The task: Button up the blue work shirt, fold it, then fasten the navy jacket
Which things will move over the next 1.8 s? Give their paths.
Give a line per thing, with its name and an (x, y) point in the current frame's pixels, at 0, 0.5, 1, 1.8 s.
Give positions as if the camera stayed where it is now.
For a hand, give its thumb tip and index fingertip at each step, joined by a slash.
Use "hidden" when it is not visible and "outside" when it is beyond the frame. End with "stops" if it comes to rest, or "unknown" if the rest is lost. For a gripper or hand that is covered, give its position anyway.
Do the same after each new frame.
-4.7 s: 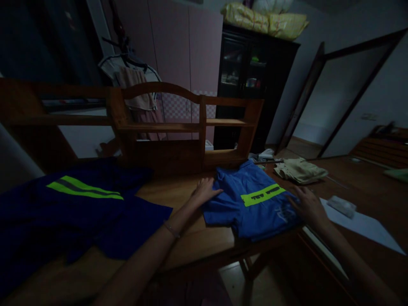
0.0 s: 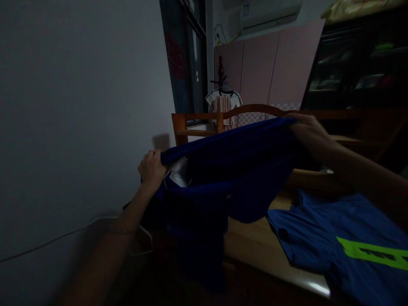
navy jacket with neon reflective stripes: (217, 183) (232, 200) (255, 226) (252, 203)
left hand: (163, 161)/(162, 153) (168, 159)/(168, 159) (224, 210)/(230, 191) (297, 192)/(305, 198)

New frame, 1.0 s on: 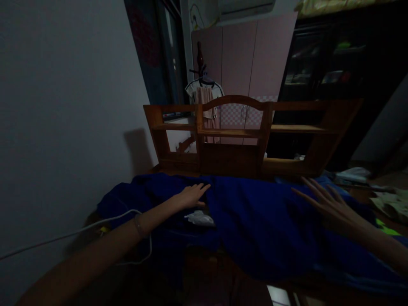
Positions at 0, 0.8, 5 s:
navy jacket with neon reflective stripes: (236, 217) (227, 198) (215, 150)
left hand: (206, 206)/(210, 186) (268, 182)/(277, 187) (191, 87)/(180, 59)
right hand: (325, 215)/(298, 193) (262, 106)/(252, 112) unknown

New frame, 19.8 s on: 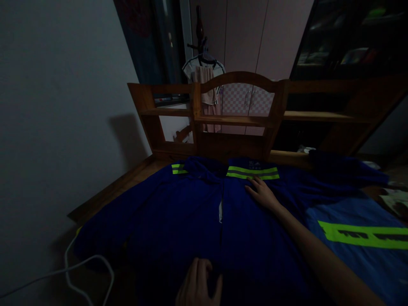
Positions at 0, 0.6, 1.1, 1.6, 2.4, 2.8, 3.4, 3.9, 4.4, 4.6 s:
navy jacket with neon reflective stripes: (217, 229) (218, 228) (219, 227) (218, 223) (220, 219) (219, 222) (220, 211) stops
right hand: (247, 187)/(248, 178) (247, 186)/(248, 178) (244, 189)/(242, 180) (239, 196)/(235, 190) (241, 193)/(236, 184) (234, 186)/(231, 181) (231, 180)/(230, 183) (234, 171)/(231, 171) (230, 175)/(227, 175) (230, 176)/(229, 176)

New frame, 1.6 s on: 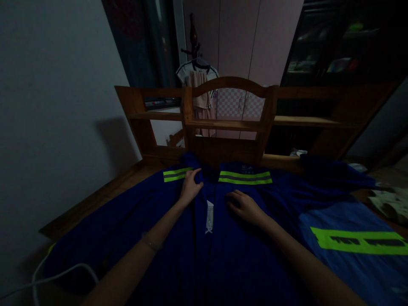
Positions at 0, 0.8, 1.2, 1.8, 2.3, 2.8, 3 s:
navy jacket with neon reflective stripes: (209, 234) (210, 229) (210, 233) (212, 219) stops
left hand: (203, 183)/(202, 168) (221, 219)/(213, 200) (199, 244)/(207, 235) (220, 189)/(217, 186) (214, 179)/(215, 178) (215, 181)/(217, 178) (216, 181)/(219, 179)
right hand: (231, 203)/(227, 197) (233, 201)/(228, 191) (227, 193)/(223, 187) (223, 186)/(223, 189) (226, 177)/(223, 177) (222, 181)/(220, 181) (223, 182)/(221, 182)

